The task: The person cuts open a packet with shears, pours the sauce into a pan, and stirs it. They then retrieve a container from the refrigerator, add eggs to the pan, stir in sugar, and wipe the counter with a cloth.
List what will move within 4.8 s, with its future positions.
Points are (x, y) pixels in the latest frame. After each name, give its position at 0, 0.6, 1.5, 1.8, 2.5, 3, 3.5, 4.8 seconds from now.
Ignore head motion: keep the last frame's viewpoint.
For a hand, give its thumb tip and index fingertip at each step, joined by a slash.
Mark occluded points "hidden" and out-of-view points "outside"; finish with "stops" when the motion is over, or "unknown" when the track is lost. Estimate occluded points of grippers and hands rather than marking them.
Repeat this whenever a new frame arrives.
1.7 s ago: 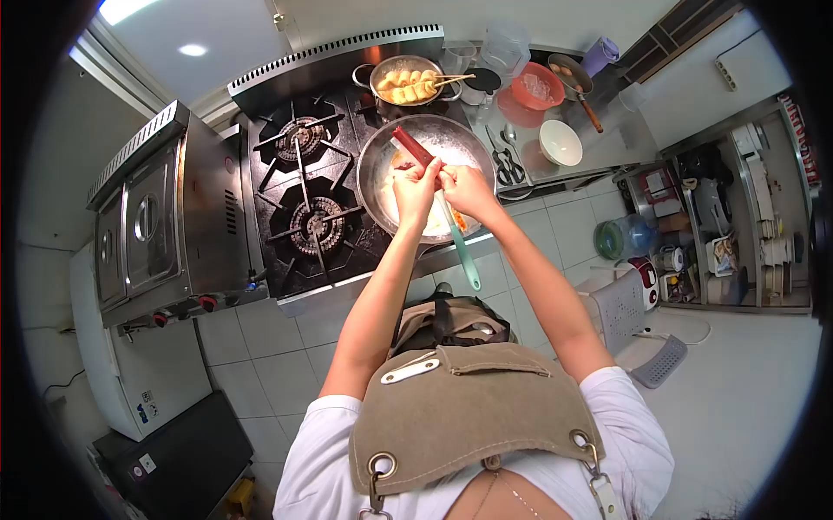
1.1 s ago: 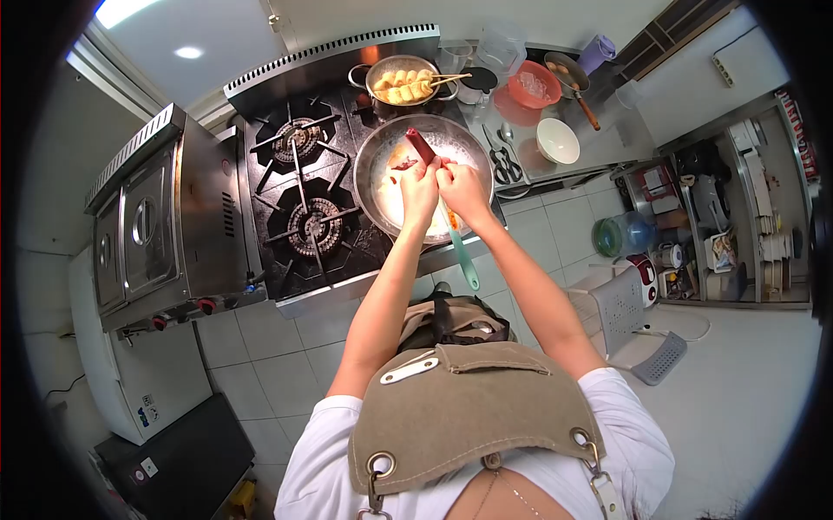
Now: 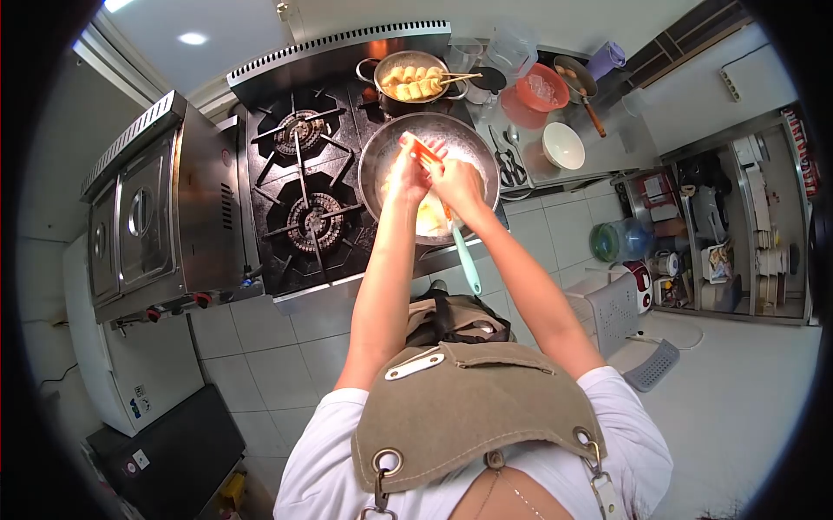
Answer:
red sauce packet: (427, 155) (429, 169) (427, 156) (431, 154) (436, 158) (433, 159) (426, 164) (435, 188)
left hand: (410, 140)/(426, 141) (418, 146)/(419, 151) (435, 165)/(442, 162) (439, 159)/(454, 159) (436, 145)/(447, 153) (429, 146)/(445, 151) (418, 151)/(432, 155) (442, 198)/(447, 192)
right hand: (435, 164)/(440, 173) (434, 183)/(444, 185) (448, 167)/(437, 183) (444, 166)/(436, 176) (447, 176)/(449, 178) (437, 172)/(438, 179) (430, 172)/(434, 184) (479, 192)/(485, 182)

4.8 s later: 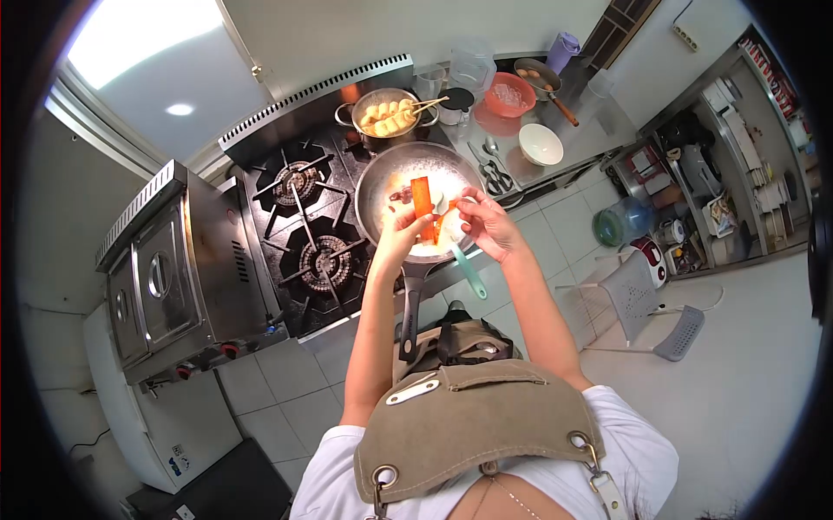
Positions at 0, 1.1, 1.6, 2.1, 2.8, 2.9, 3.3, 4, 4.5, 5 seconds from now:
red sauce packet: (423, 208) (462, 447) outside outside outside outside hidden hidden hidden hidden
left hand: (431, 215)/(435, 210) (450, 458)/(462, 435) outside outside outside outside outside outside outside/(272, 516) (284, 467)/(274, 450)
right hand: (462, 203)/(466, 193) (478, 452)/(487, 446) outside outside outside outside outside outside outside outside

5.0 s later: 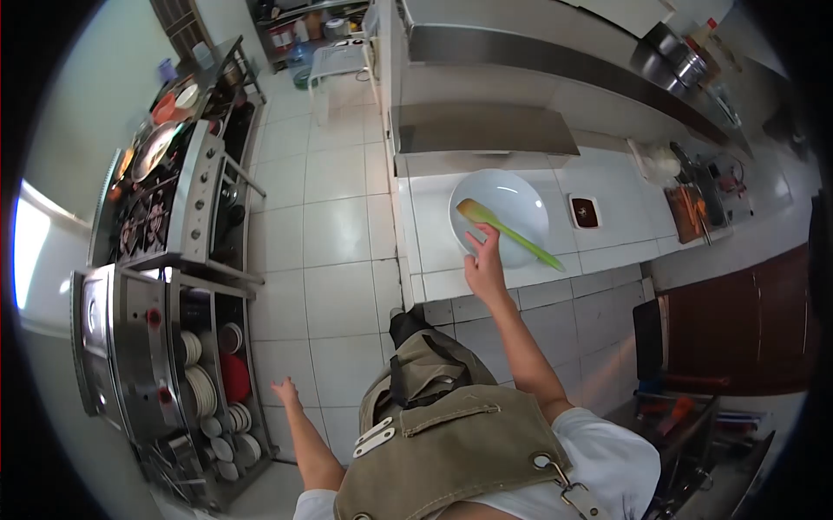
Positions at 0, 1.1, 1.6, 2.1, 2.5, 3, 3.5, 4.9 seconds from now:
spatula with mint green handle: (168, 138) (168, 138) (168, 138) (153, 128) (157, 127) (146, 130) (149, 133) (149, 142)
left hand: (287, 378)/(271, 379) (261, 318)/(245, 321) (184, 251)/(191, 252) (162, 164)/(174, 157) stops
right hand: (475, 255)/(482, 225) (286, 184)/(284, 171) (178, 124)/(172, 115) (162, 120)/(160, 120) (168, 117)/(167, 118) (152, 124)/(152, 125) (158, 121)/(158, 123) (157, 134)/(157, 135)

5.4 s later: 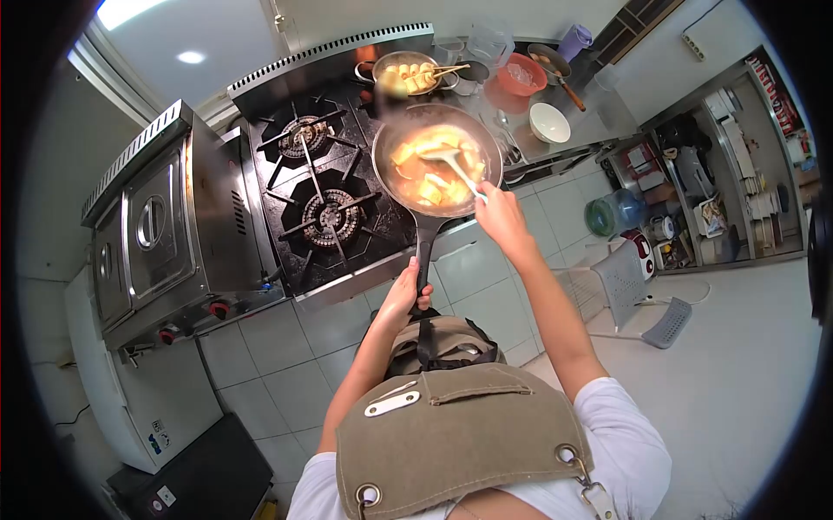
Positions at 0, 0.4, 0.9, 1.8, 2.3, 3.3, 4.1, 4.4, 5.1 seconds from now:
spatula with mint green handle: (465, 177) (481, 205) (465, 192) (453, 157) (454, 209) (448, 159) (454, 152) (448, 192) (496, 217)
right hand: (483, 198)/(483, 190) (503, 230)/(502, 223) (493, 202)/(489, 195) (472, 177)/(474, 168) (476, 227)/(478, 219) (461, 181)/(465, 173) (466, 170)/(470, 164) (460, 218)/(464, 213) (529, 230)/(527, 226)

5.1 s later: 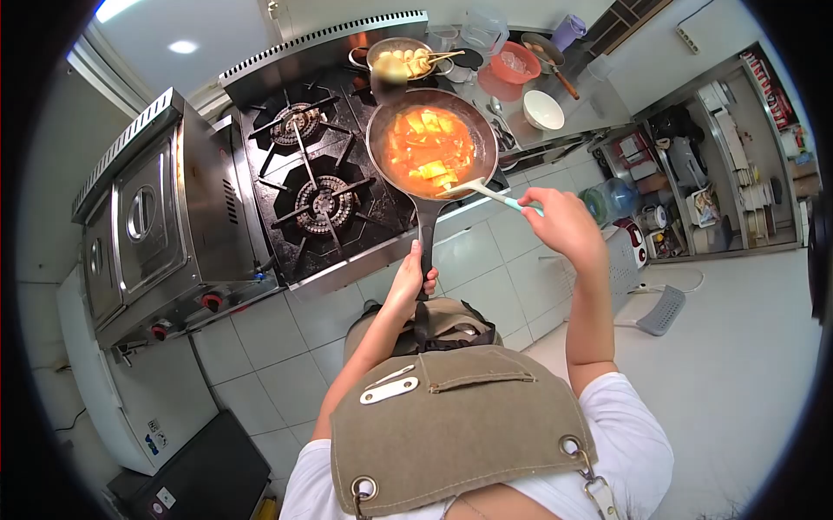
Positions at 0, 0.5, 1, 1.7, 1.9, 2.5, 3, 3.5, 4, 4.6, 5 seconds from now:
spatula with mint green handle: (497, 196) (453, 150) (445, 191) (443, 147) (452, 175) (484, 191) (446, 141) (456, 186) (489, 194) (441, 154) (480, 184)
right hand: (529, 210)/(527, 206) (468, 170)/(470, 163) (464, 216)/(466, 209) (457, 167)/(457, 158) (471, 195)/(471, 190) (511, 208)/(509, 201) (458, 159)/(461, 155) (476, 209)/(477, 201) (518, 207)/(515, 200) (460, 175)/(461, 168) (514, 197)/(510, 192)

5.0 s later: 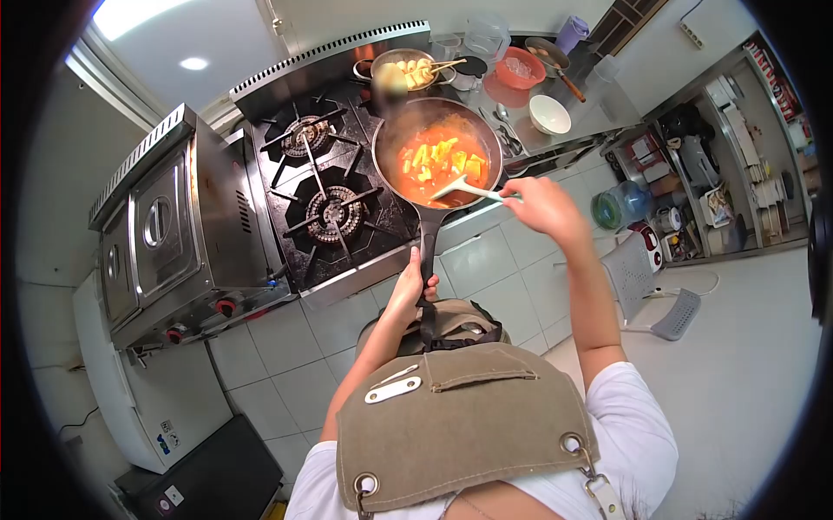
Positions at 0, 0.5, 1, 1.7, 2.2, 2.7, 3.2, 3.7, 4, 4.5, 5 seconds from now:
spatula with mint green handle: (479, 191) (472, 175) (463, 145) (487, 177) (488, 165) (484, 144) (494, 160) (507, 176) (497, 179) (465, 182) (446, 145)
right hand: (513, 202)/(509, 198) (493, 193)/(494, 188) (487, 161)/(487, 154) (528, 188)/(525, 181) (524, 172)/(521, 169) (517, 157)/(513, 154) (529, 185)/(525, 177) (545, 199)/(537, 195) (532, 200)/(522, 196) (498, 206)/(492, 202) (461, 169)/(462, 158)

